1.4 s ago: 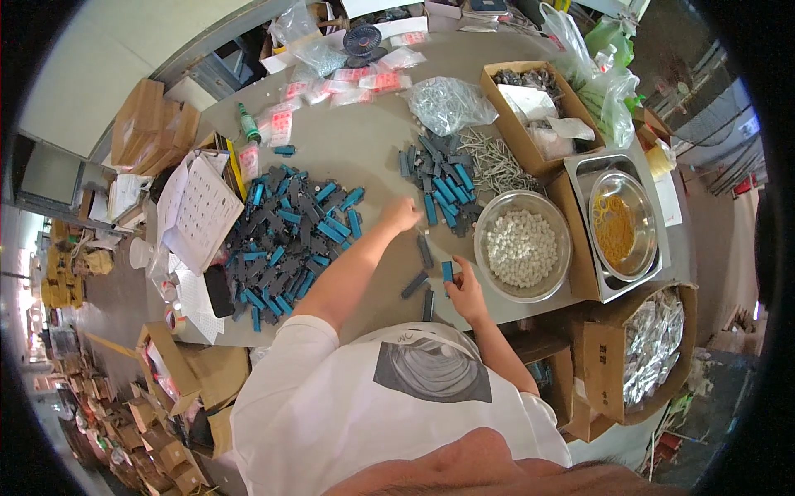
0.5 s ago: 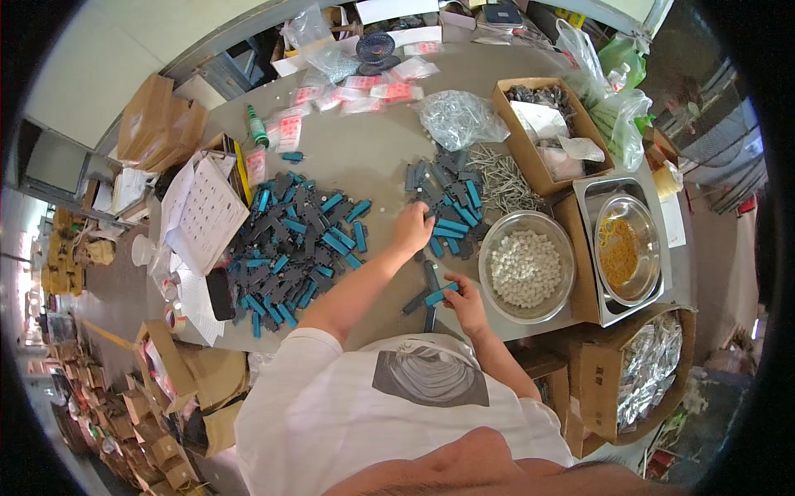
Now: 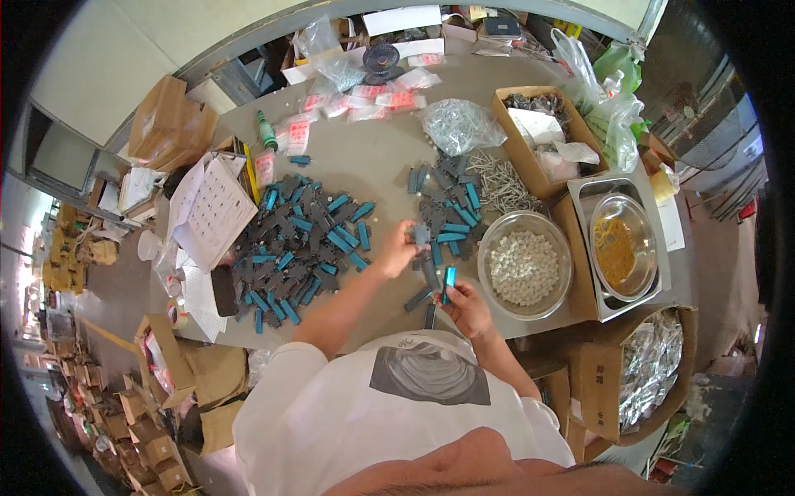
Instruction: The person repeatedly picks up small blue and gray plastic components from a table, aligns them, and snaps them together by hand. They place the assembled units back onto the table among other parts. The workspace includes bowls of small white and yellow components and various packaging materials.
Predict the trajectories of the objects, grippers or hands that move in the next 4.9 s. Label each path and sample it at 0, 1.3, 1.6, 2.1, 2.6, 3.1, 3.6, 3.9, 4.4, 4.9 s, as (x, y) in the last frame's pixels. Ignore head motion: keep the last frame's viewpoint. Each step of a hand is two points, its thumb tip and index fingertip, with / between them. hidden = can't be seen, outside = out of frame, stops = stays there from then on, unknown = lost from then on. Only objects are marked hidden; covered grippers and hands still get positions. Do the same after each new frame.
blue and gray plastic housing: (448, 284) (418, 282) (422, 283) (402, 284) hidden hidden hidden hidden hidden hidden
blue and gray plastic housing: (430, 273) (430, 273) (430, 273) (430, 273) (433, 270) (427, 271) (418, 279) (415, 277) (413, 277) (331, 227)
flat gray plastic cover: (420, 234) (409, 276) (413, 280) (397, 281) hidden hidden hidden hidden hidden hidden
flat gray plastic cover: (422, 239) (406, 253) (406, 253) (406, 253) (406, 253) (401, 256) (411, 273) (409, 272) (407, 273) (331, 226)
left hand: (420, 248)/(421, 225) (409, 277)/(410, 271) (412, 282)/(412, 274) (393, 275)/(393, 272) (391, 249)/(379, 232) (399, 266)/(399, 249) (415, 276)/(419, 265) (406, 271)/(413, 266) (406, 275)/(411, 265) (343, 225)/(336, 218)
right hand: (449, 289)/(444, 282) (428, 298)/(431, 291) (428, 293)/(430, 289) (414, 301)/(421, 304) (434, 281)/(443, 273) (432, 284)/(431, 273) (424, 291)/(427, 284) (421, 291)/(425, 295) (421, 292)/(421, 294) (419, 302)/(419, 293)

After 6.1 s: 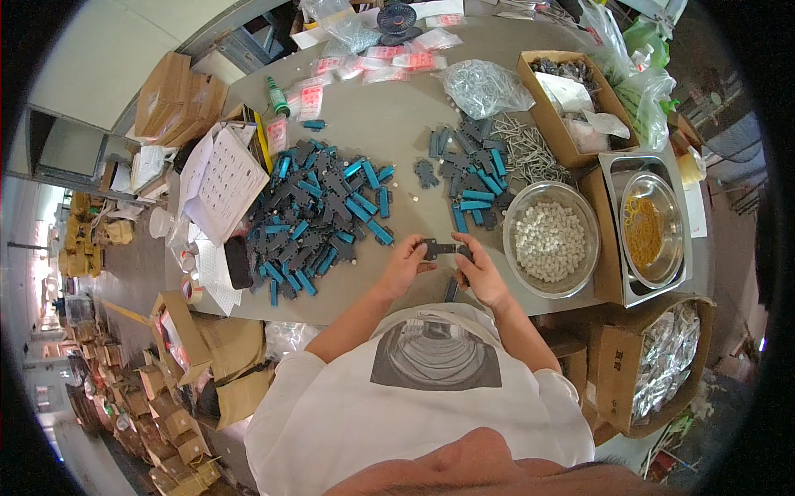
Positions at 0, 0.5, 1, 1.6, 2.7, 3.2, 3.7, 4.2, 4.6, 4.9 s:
blue and gray plastic housing: (452, 249) (443, 254) (442, 253) (425, 253) hidden hidden hidden hidden hidden hidden
blue and gray plastic housing: (451, 290) (451, 290) (451, 290) (451, 290) (451, 290) (429, 281) (407, 271) (409, 267) (401, 261) (414, 252)
flat gray plastic cover: (425, 172) (425, 172) (425, 172) (425, 172) (425, 172) (425, 172) (425, 172) (428, 174) (427, 223) (422, 250)
left hand: (425, 248)/(430, 243) (442, 261)/(447, 251) (445, 259)/(452, 252) (416, 250)/(425, 249) (382, 265)/(378, 253) (457, 286)/(455, 269) (414, 264)/(416, 259) (406, 256)/(412, 250) (406, 263)/(403, 245) (418, 253)/(417, 241)
right hand: (460, 257)/(457, 236) (455, 264)/(449, 241) (452, 265)/(449, 240) (441, 265)/(448, 270) (467, 212)/(468, 203) (464, 240)/(472, 229) (513, 223)/(515, 212) (426, 196)/(426, 187) (438, 237)/(442, 228) (431, 263)/(435, 258)

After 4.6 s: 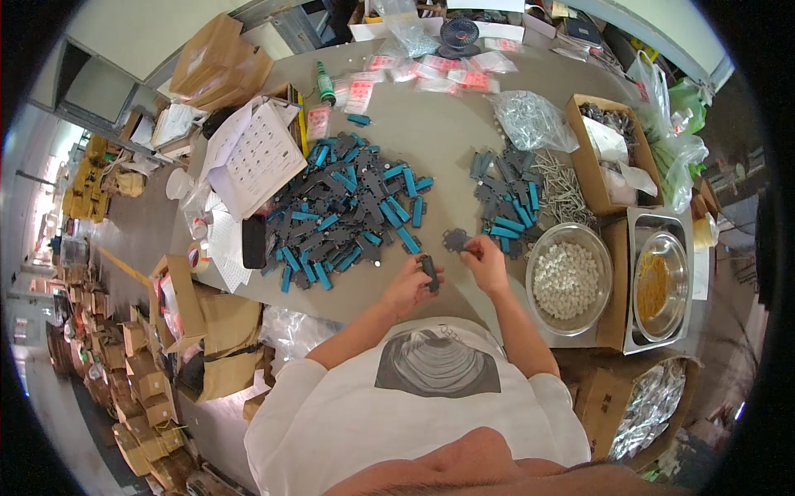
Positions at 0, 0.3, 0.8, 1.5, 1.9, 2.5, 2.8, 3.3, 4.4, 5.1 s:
blue and gray plastic housing: (429, 273) (444, 267) (437, 269) (425, 256) hidden hidden hidden hidden hidden hidden
flat gray plastic cover: (457, 241) (450, 266) (439, 267) (426, 258) hidden hidden hidden hidden hidden hidden
flat gray plastic cover: (455, 242) (464, 238) (464, 238) (464, 238) (457, 250) (484, 288) (473, 281) (460, 279) hidden hidden
blue and gray plastic housing: (487, 242) (487, 242) (487, 242) (487, 242) (487, 242) (464, 254) (442, 282) (453, 276) hidden hidden
blue and gray plastic housing: hidden hidden hidden hidden hidden (471, 228) (471, 228) (471, 228) (471, 228) (452, 236)
left hand: (429, 275)/(429, 257) (444, 268)/(444, 256) (429, 261)/(433, 257) (409, 242)/(411, 241) (418, 204)/(412, 193) (459, 260)/(463, 253) (442, 279)/(441, 271) (452, 282)/(453, 266) (397, 198)/(385, 184) (442, 237)/(444, 229)
right hand: (464, 256)/(469, 248) (454, 280)/(458, 275) (445, 281)/(451, 288) (442, 268)/(446, 269) (462, 262)/(464, 256) (482, 295)/(485, 292) (474, 284)/(468, 282) (461, 287)/(464, 289) (500, 255)/(507, 240) (496, 284)/(505, 264)

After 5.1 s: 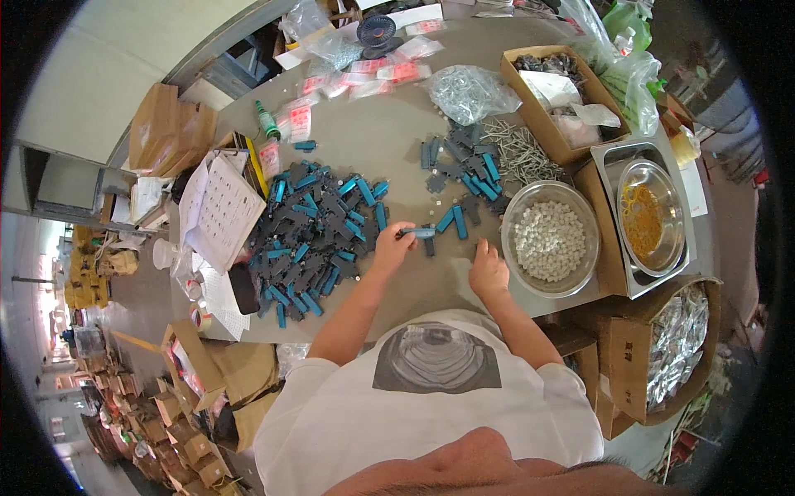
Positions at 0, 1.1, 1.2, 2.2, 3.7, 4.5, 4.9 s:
blue and gray plastic housing: (420, 232) (426, 273) (425, 273) (432, 276) hidden hidden hidden
blue and gray plastic housing: (429, 244) (429, 244) (429, 244) (429, 244) (421, 242) (420, 276) (423, 272)
flat gray plastic cover: hidden (461, 292) (460, 291) (438, 276) hidden hidden hidden
flat gray plastic cover: (471, 208) (471, 208) (471, 208) (471, 208) (461, 232) (431, 266) (431, 266)
left hand: (413, 236)/(413, 227) (420, 278)/(425, 267) (420, 279)/(425, 268) (423, 275)/(430, 269) (426, 250)/(422, 243) (412, 259)/(422, 259) (419, 266)/(422, 259)
right hand: (480, 265)/(484, 243) (479, 281)/(476, 275) (477, 282)/(474, 275) (458, 277)/(454, 267) (462, 243)/(469, 228) (446, 263)/(445, 257) (448, 258)/(453, 256)

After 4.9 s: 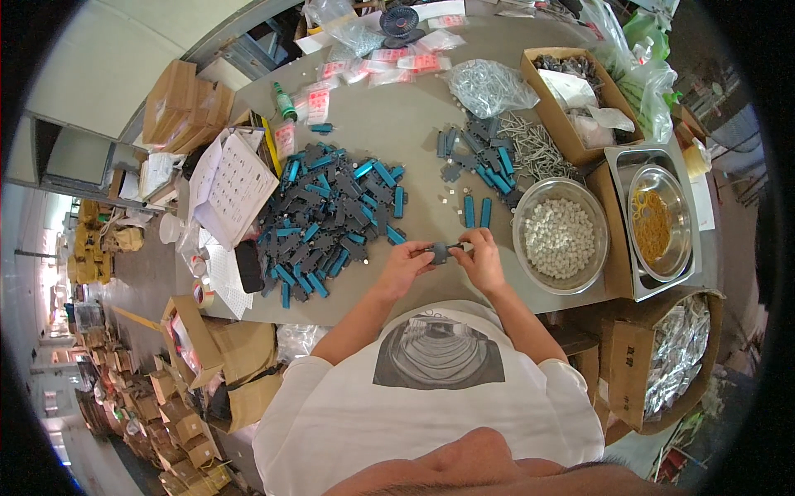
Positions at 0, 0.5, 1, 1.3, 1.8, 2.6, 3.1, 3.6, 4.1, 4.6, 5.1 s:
flat gray plastic cover: hidden hidden hidden hidden (439, 204) (451, 239) (451, 249) (465, 238) (441, 265) (437, 252) (427, 250)
blue and gray plastic housing: (441, 144) (441, 144) (441, 144) (441, 144) (435, 151) (422, 239) (403, 264) (429, 270) (429, 258) (431, 251) (423, 250)
left hand: (428, 253)/(432, 246) (414, 249)/(416, 242) (382, 198)/(379, 191) (436, 180)/(438, 167) (438, 170)/(435, 161) (414, 246)/(412, 238) (406, 249)/(407, 244) (432, 246)/(437, 248) (411, 236)/(438, 241) (422, 244)/(439, 240) (422, 247)/(432, 240)
right hand: (459, 247)/(463, 245) (443, 244)/(449, 251) (443, 209)/(451, 187) (442, 203)/(453, 178) (448, 222)/(447, 204) (512, 235)/(506, 224) (455, 255)/(453, 245) (467, 244)/(467, 230) (445, 261)/(441, 248) (449, 253)/(454, 254) (435, 265)/(439, 277)

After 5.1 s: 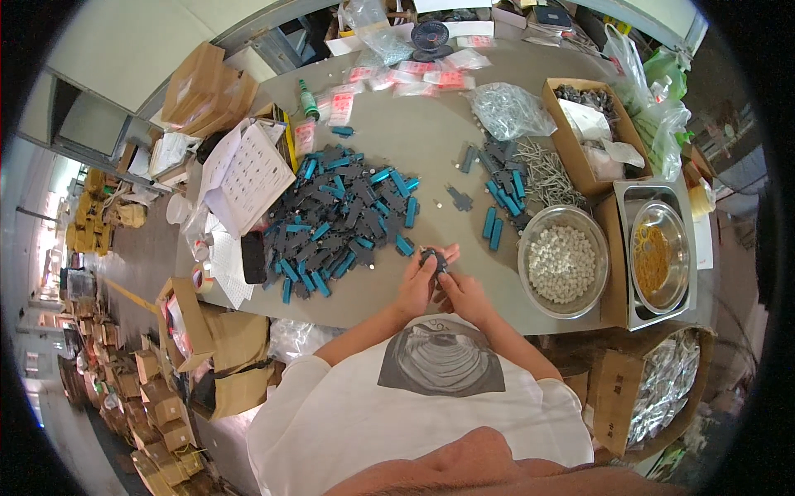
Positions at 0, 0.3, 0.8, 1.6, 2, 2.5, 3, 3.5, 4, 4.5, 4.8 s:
flat gray plastic cover: (461, 200) (461, 200) (461, 200) (481, 245) (481, 253) (465, 265) (459, 266) (447, 251) (411, 239) hidden hidden
blue and gray plastic housing: (489, 223) (489, 223) (487, 213) (486, 258) (486, 269) (470, 267) (462, 267) (451, 256) (415, 245) hidden hidden
left hand: (431, 258)/(440, 252) (424, 247)/(433, 245) (423, 203)/(424, 182) (469, 249)/(478, 234) (473, 255)/(478, 239) (464, 270)/(479, 258) (466, 264)/(473, 258) (449, 247)/(455, 239) (415, 232)/(419, 228) (365, 194)/(355, 174) (433, 195)/(436, 181)
right hand: (440, 277)/(443, 289) (440, 270)/(447, 279) (488, 225)/(491, 219) (481, 258)/(485, 250) (483, 269)/(490, 258) (467, 278)/(476, 252) (463, 274)/(474, 261) (461, 273)/(471, 268) (434, 261)/(437, 254) (452, 178)/(453, 172) (451, 212)/(450, 205)

